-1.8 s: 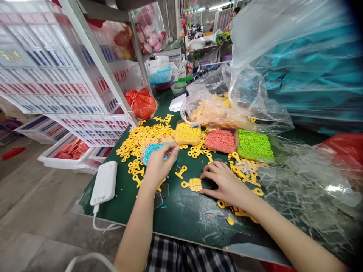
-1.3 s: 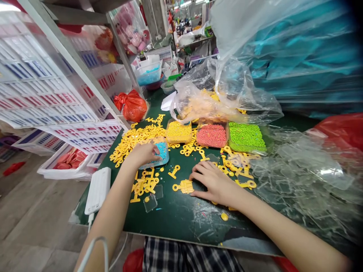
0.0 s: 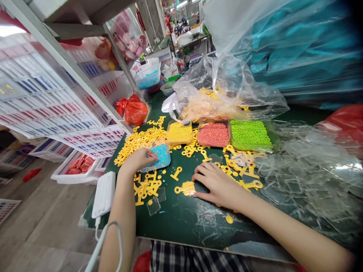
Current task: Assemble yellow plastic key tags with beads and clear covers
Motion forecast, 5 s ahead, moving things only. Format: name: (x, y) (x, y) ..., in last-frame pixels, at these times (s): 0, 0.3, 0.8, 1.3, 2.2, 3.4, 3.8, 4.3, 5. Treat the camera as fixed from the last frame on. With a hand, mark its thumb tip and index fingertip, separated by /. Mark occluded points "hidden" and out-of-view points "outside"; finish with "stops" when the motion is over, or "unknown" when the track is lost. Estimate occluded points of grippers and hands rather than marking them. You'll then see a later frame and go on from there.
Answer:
left hand: (158, 159)/(156, 162) (163, 158)/(159, 162) (169, 157)/(161, 169) (168, 160)/(157, 171) (162, 150)/(161, 158) (167, 161)/(165, 162) (191, 177)/(189, 178) (192, 183)/(191, 183) (192, 181)/(190, 181)

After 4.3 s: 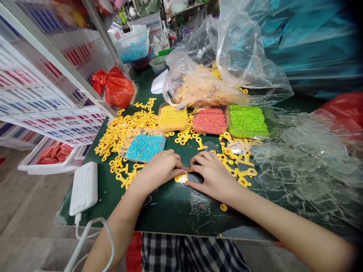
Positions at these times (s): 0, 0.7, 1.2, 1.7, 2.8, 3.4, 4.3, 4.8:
left hand: (186, 173)/(184, 172) (186, 171)/(184, 171) (188, 171)/(184, 174) (151, 140)/(147, 144) (191, 112)/(188, 113) (184, 174)/(186, 172) (182, 171)/(182, 173) (185, 175)/(188, 171)
right hand: (185, 182)/(188, 174) (184, 182)/(186, 174) (185, 182)/(189, 173) (185, 186)/(186, 168) (189, 178)/(192, 171) (192, 180)/(193, 179) stops

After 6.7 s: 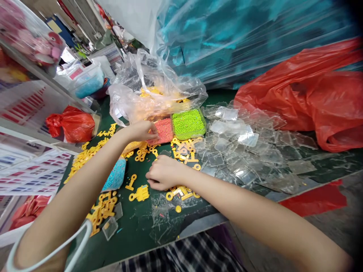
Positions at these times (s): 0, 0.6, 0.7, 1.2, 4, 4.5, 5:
left hand: (157, 136)/(153, 138) (139, 182)/(140, 183) (140, 190)/(142, 192) (141, 198)/(147, 194) (173, 128)/(175, 129) (184, 135)/(181, 134) (174, 137)/(174, 136)
right hand: (150, 181)/(155, 180) (150, 195)/(154, 196) (150, 198)/(153, 199) (150, 203)/(152, 200) unknown

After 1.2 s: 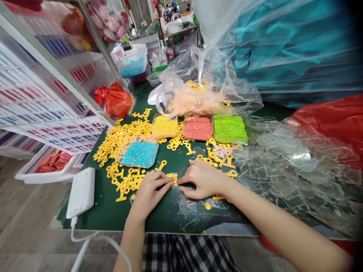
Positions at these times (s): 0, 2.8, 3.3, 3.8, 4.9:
left hand: (172, 182)/(175, 180) (228, 126)/(225, 127) (226, 136)/(222, 135) (240, 133)/(233, 133) (173, 187)/(177, 184)

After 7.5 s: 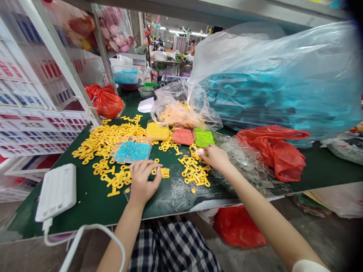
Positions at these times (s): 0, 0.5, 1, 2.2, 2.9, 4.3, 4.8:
clear plastic cover: (200, 152) (191, 153) hidden (179, 165) (170, 162) (167, 171) (167, 170)
left hand: (159, 167)/(162, 168) (158, 166)/(161, 167) (158, 166)/(161, 168) (164, 170)/(169, 166) (168, 172)/(168, 161) (165, 177)/(166, 170) (166, 175)/(166, 169)
right hand: (201, 154)/(204, 154) (190, 153)/(187, 152) (188, 158)/(182, 158) (183, 167)/(182, 173) (172, 163)/(172, 161) (168, 178)/(169, 170) (167, 175)/(169, 169)

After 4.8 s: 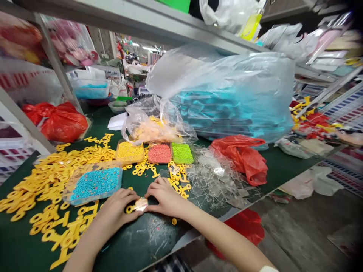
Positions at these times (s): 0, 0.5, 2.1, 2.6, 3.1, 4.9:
yellow plastic key tag: (140, 205) (159, 140) hidden hidden hidden hidden
clear plastic cover: (141, 205) (160, 140) hidden hidden hidden hidden
left hand: (141, 209)/(142, 200) (143, 205)/(141, 182) (115, 184)/(119, 182) (111, 184)/(115, 180) (126, 188)/(130, 185) (56, 181)/(52, 183)
right hand: (142, 211)/(145, 200) (159, 137)/(163, 136) outside unknown

